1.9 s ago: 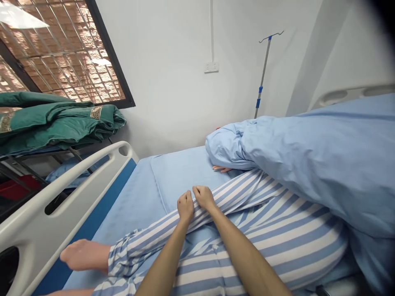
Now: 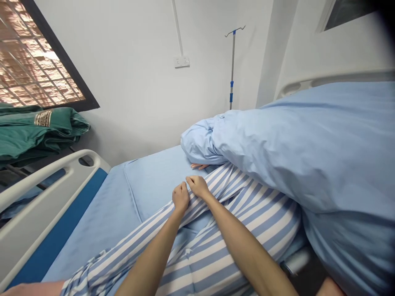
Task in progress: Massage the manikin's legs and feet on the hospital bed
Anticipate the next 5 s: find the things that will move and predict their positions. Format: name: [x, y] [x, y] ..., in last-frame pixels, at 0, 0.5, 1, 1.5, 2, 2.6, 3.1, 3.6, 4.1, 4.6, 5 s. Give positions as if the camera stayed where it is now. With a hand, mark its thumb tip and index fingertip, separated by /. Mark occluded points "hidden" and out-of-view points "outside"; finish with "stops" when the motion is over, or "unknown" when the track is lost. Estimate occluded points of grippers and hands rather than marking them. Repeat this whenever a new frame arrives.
left hand: [182, 182]/[186, 191] [193, 180]/[195, 181] [190, 177]/[197, 184] [196, 177]/[200, 183] [185, 184]/[184, 192] [84, 258]/[80, 277] outside outside [61, 294]/outside [86, 271]/[93, 273] [91, 273]/[100, 269]
right hand: [188, 177]/[191, 186] [193, 173]/[194, 182] [198, 170]/[199, 179] [197, 168]/[198, 177] [205, 167]/[204, 171] [196, 185]/[200, 190] outside outside outside outside [77, 258]/[82, 273]

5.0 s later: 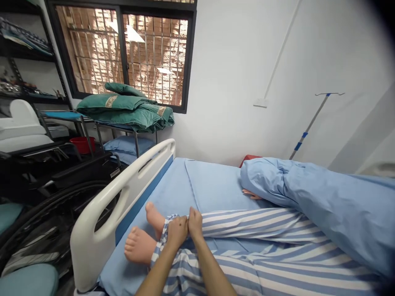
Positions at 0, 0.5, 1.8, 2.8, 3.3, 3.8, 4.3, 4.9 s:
left hand: [185, 221]/[185, 222] [187, 212]/[189, 211] [199, 209]/[196, 211] [208, 203]/[207, 209] [224, 201]/[225, 207] [229, 200]/[228, 207] unknown
right hand: [190, 206]/[188, 217] [192, 207]/[187, 216] [209, 202]/[208, 207] [227, 200]/[222, 208] [230, 200]/[226, 207] [244, 201]/[239, 209] [249, 199]/[246, 207] [259, 203]/[251, 208]

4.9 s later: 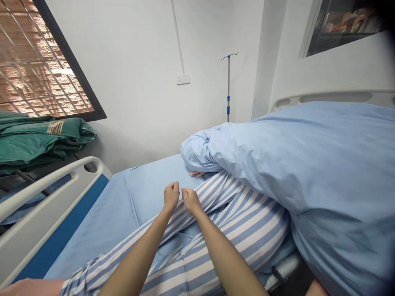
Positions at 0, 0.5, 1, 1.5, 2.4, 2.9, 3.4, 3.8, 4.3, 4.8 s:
left hand: [177, 186]/[180, 193] [182, 192]/[184, 197] [189, 181]/[192, 186] [194, 184]/[197, 188] [202, 175]/[206, 179] [99, 246]/[90, 259] [91, 293]/outside [74, 291]/[88, 295] outside [79, 293]/outside
right hand: [184, 188]/[181, 196] [191, 174]/[190, 184] [195, 177]/[193, 184] [203, 173]/[201, 175] [212, 170]/[210, 174] [210, 173]/[209, 177] [198, 179]/[200, 187] [69, 294]/outside [80, 289]/outside outside

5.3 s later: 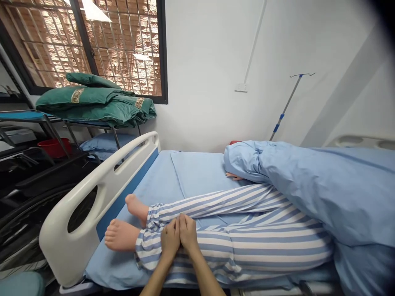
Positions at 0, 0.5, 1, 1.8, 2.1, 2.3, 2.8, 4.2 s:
left hand: [179, 218]/[181, 225] [181, 221]/[180, 232] [188, 216]/[186, 229] [186, 222]/[184, 234] [186, 222]/[182, 234] [185, 216]/[181, 228] [186, 222]/[185, 233] [188, 216]/[188, 228]
right hand: [183, 215]/[180, 226] [191, 214]/[189, 226] [193, 217]/[188, 228] [190, 224]/[189, 233] [192, 226]/[192, 233] [191, 227]/[191, 234] [191, 223]/[188, 235] [190, 219]/[188, 227]

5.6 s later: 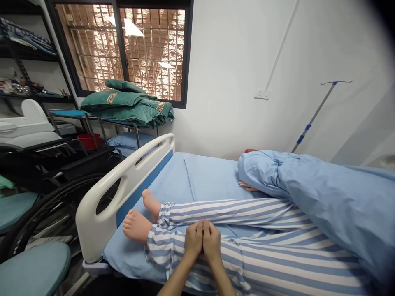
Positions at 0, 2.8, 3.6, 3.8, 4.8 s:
right hand: [204, 222]/[203, 233] [161, 197]/[159, 206] [216, 218]/[213, 229] [216, 218]/[213, 231] [220, 221]/[215, 232]

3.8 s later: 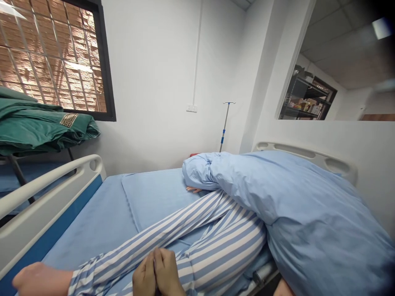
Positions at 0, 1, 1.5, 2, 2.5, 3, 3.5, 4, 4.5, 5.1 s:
right hand: [157, 247]/[156, 266] [163, 247]/[159, 264] [167, 243]/[163, 258] [168, 243]/[166, 260] [171, 238]/[169, 252] [173, 243]/[171, 258] [174, 239]/[172, 255] [182, 239]/[178, 253] [188, 234]/[188, 249] [195, 234]/[194, 247]

